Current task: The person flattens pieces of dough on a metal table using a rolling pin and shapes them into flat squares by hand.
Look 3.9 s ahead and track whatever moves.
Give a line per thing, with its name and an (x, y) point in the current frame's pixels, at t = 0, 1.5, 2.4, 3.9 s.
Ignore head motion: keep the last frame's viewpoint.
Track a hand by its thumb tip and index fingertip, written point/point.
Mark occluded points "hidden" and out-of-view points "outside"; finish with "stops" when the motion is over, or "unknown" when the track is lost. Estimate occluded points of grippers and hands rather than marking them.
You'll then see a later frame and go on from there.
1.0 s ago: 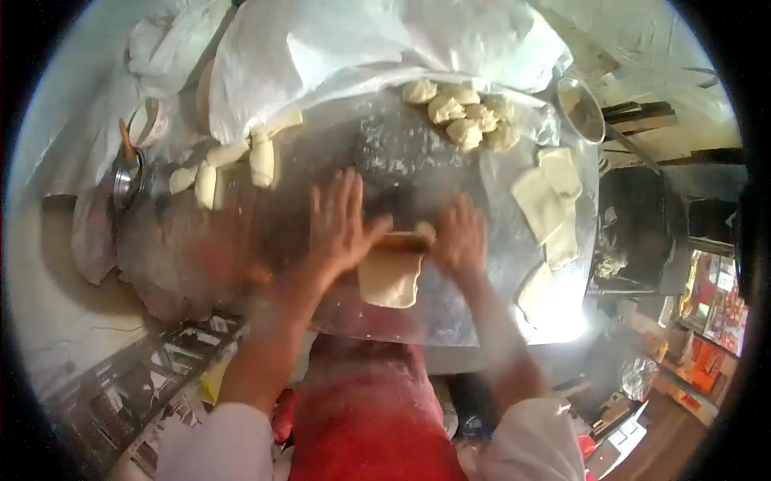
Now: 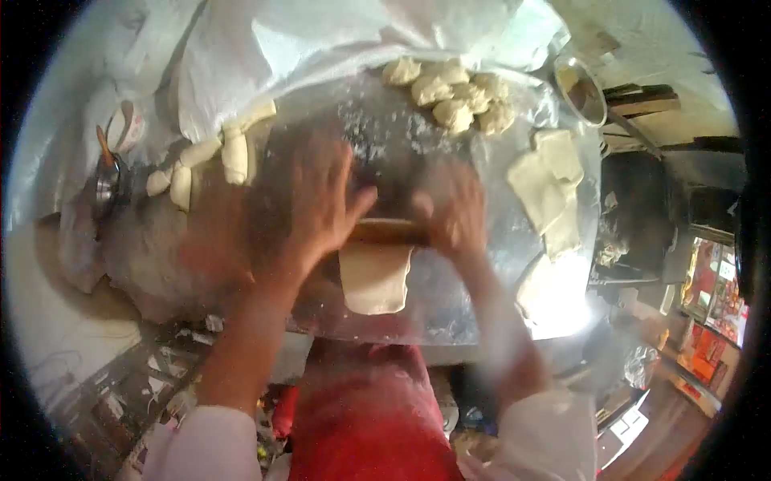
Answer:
wooden rolling pin: (385, 233) (379, 307) (378, 294) (401, 268)
flat square of dough: (376, 269) (376, 269) (362, 257) (478, 214)
left hand: (372, 203)/(346, 150) (359, 259)/(354, 215) (369, 312)/(373, 257) (243, 176)/(217, 145)
right hand: (414, 205)/(438, 165) (408, 337)/(422, 306) (387, 327)/(412, 290) (436, 304)/(445, 276)

